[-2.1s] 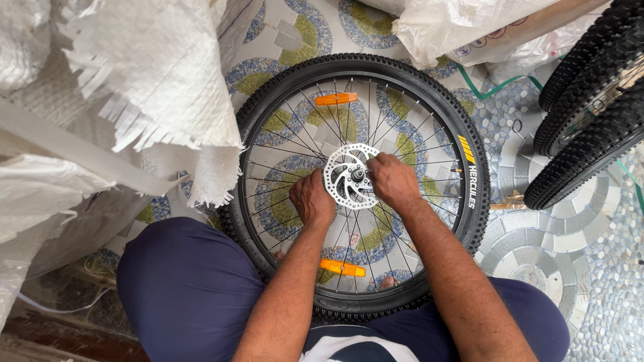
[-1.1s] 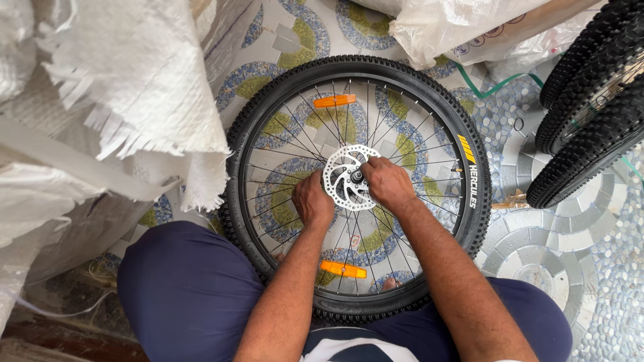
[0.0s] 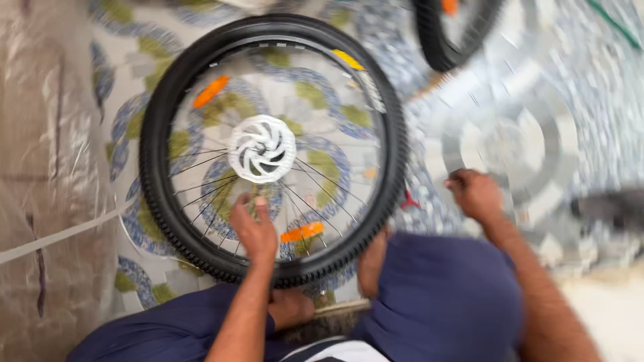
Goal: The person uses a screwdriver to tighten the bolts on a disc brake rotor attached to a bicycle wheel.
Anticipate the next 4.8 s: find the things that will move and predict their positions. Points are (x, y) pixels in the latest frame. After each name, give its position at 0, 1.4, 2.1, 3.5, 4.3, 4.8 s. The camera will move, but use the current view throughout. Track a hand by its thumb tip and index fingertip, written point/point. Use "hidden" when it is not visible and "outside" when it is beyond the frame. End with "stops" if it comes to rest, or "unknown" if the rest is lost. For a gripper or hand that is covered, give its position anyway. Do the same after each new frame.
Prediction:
bicycle wheel with disc rotor: (274, 152) (248, 164) (227, 178) (213, 172) (206, 166) (206, 166)
red Y-shaped hex driver: (410, 200) (568, 149) (270, 179) (249, 180) (262, 167) (258, 166)
left hand: (262, 200)/(249, 195) (302, 266)/(300, 242) (273, 211)/(268, 211) (281, 170)/(290, 166) (309, 183)/(315, 176) (318, 188)/(323, 183)
right hand: (449, 182)/(454, 179) (555, 152)/(583, 135) (277, 182)/(284, 170) (271, 178)/(262, 149) (267, 167)/(292, 177) (260, 164)/(288, 170)

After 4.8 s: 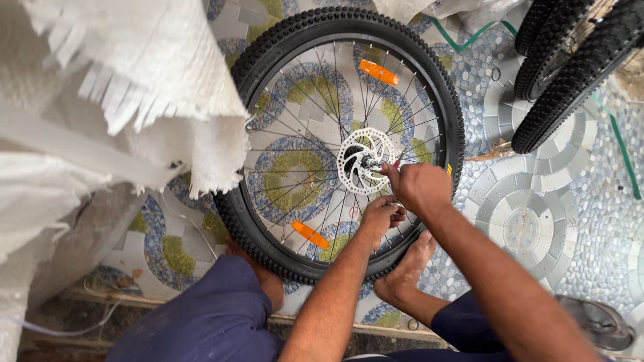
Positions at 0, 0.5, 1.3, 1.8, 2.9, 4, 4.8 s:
left hand: (394, 207)/(399, 204) (391, 209)/(396, 206) (390, 211)/(395, 207) (391, 211)/(394, 208) (392, 209)/(395, 205) (391, 212)/(393, 208) (345, 164)/(327, 158)
right hand: (387, 168)/(406, 185) (394, 174)/(409, 180) (381, 171)/(398, 186) (384, 164)/(398, 182) (397, 160)/(406, 185) (379, 170)/(405, 168) (401, 162)/(407, 166)

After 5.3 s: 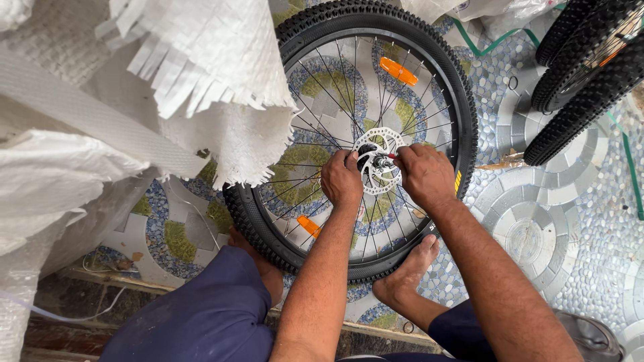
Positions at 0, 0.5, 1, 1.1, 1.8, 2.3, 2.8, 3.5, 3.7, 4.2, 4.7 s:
right hand: (396, 161)/(402, 159) (394, 160)/(393, 154) (400, 162)/(393, 154) (399, 167)/(388, 159) (392, 152)/(404, 170) (395, 152)/(407, 173) (404, 156)/(415, 161) (386, 152)/(402, 166) (401, 152)/(416, 160) (402, 153)/(418, 162) (400, 157)/(415, 162)

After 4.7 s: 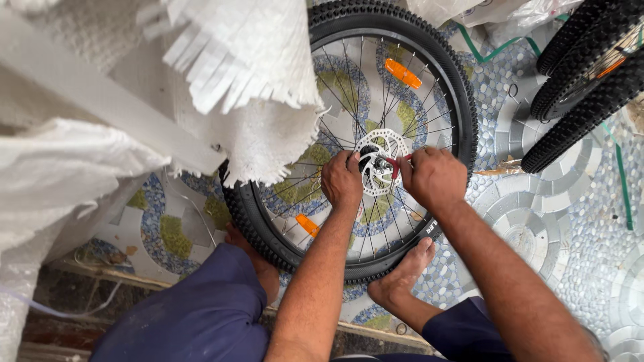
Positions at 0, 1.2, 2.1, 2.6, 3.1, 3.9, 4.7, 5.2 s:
red Y-shaped hex driver: (396, 164) (388, 155) (389, 156) (390, 156) hidden hidden hidden (384, 146)
left hand: (355, 154)/(352, 156) (352, 153)/(350, 156) (355, 152)/(351, 155) (355, 152)/(351, 154) (354, 149)/(351, 151) (425, 102)/(410, 99) (434, 105)/(422, 104) (390, 111)/(383, 101)
right hand: (401, 159)/(415, 164) (391, 166)/(400, 156) (387, 159)/(403, 162) (383, 153)/(402, 159) (386, 141)/(398, 153) (378, 167)/(375, 157) (381, 167)/(374, 163) (375, 152)/(382, 147)

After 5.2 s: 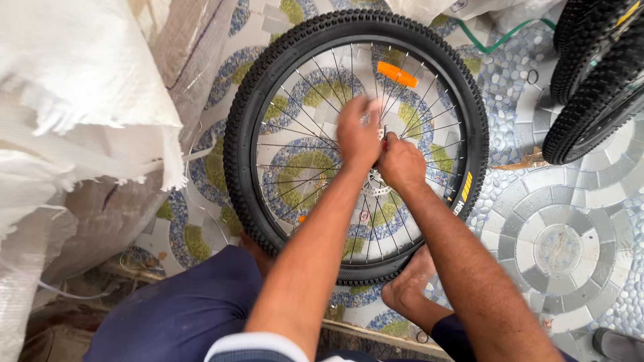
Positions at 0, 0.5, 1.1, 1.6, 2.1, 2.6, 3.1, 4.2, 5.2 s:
red Y-shaped hex driver: (384, 144) (392, 148) (408, 171) (390, 174) hidden hidden hidden hidden hidden
left hand: (379, 110)/(372, 101) (353, 170)/(345, 154) (355, 169)/(350, 154) (354, 168)/(346, 151) stops
right hand: (375, 151)/(383, 145) (381, 157)/(390, 155) (396, 172)/(398, 166) (392, 180)/(383, 171) (379, 178)/(385, 176) (378, 177)/(385, 173) (381, 162)/(381, 153) (370, 149)/(377, 146) (376, 154)/(378, 150)

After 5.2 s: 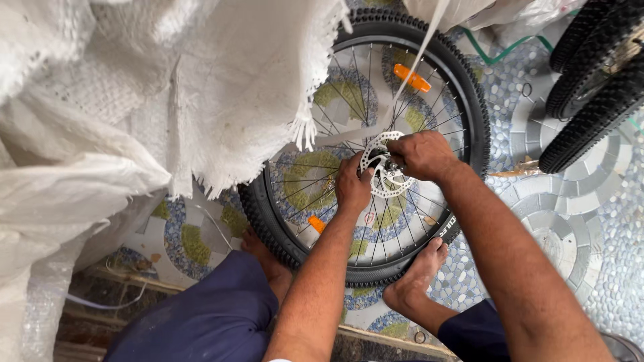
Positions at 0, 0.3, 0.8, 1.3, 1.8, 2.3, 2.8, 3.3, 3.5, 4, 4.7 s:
red Y-shaped hex driver: hidden hidden (405, 182) (403, 177) (420, 162) (420, 158) (420, 155) (417, 165) stops
right hand: (395, 160)/(395, 155) (394, 164)/(392, 159) (404, 185)/(405, 182) (411, 184)/(402, 175) (418, 164)/(419, 163) (412, 166)/(416, 160) (417, 166)/(414, 149) (415, 161)/(431, 167) (421, 158)/(435, 174) (426, 160)/(438, 160) (422, 149)/(429, 172)

